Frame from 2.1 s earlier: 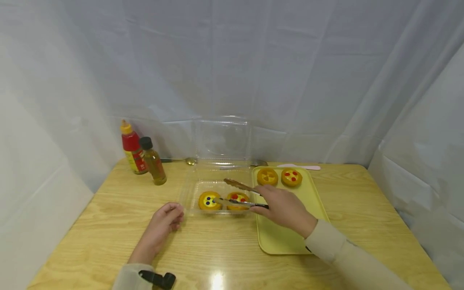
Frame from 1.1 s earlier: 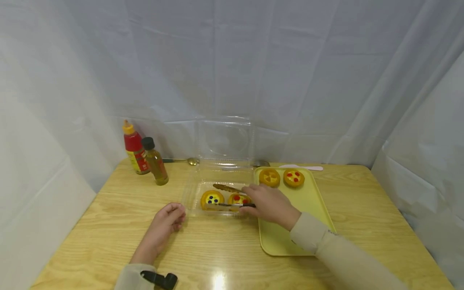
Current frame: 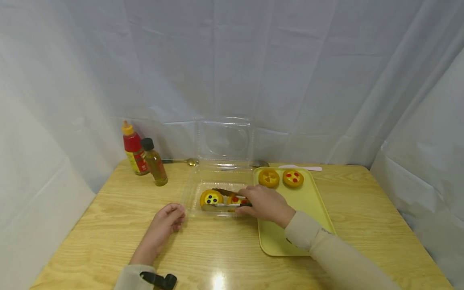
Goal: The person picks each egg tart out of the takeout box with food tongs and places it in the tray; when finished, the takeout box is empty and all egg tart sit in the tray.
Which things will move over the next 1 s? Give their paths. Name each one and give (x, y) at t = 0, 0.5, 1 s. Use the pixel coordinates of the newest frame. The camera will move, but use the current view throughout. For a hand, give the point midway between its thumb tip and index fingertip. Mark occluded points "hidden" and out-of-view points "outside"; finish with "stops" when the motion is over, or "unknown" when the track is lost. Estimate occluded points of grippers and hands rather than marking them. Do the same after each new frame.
metal food tongs: (241, 201) (243, 198) (256, 198)
egg tart with blueberries: (211, 200) (212, 194) (223, 191)
right hand: (231, 201) (235, 198) (245, 197)

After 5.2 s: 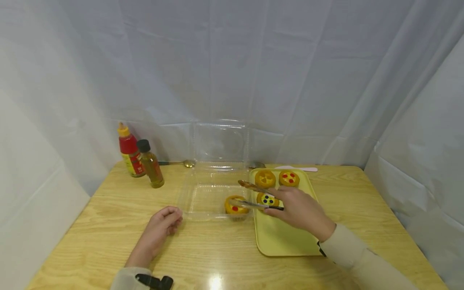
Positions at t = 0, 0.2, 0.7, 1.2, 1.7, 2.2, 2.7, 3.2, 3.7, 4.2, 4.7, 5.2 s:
metal food tongs: (270, 201) (267, 202) (259, 201) (254, 202) (250, 202) (251, 202) (250, 203) (253, 198) (266, 199) (290, 201) (310, 206) (316, 207)
egg tart with red berries: (236, 206) (236, 206) (236, 206) (236, 206) (232, 204) (231, 204) (230, 203) (230, 197) (242, 192) (264, 192) (286, 196) (294, 198)
right hand: (258, 200) (254, 201) (249, 202) (244, 204) (239, 203) (240, 203) (240, 204) (241, 199) (254, 197) (279, 200) (300, 206) (306, 206)

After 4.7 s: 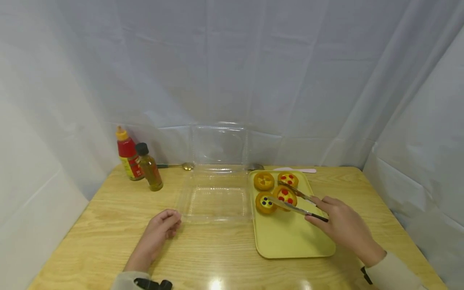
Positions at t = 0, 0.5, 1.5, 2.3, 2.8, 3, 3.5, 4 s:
metal food tongs: (309, 207) (316, 208) (316, 207) (334, 200) (344, 199) (346, 200) (345, 202) (343, 208)
egg tart with red berries: (285, 197) (293, 199) (295, 203) stops
right hand: (299, 207) (306, 208) (307, 203) (321, 193) (332, 192) (333, 192) (330, 196) (328, 199)

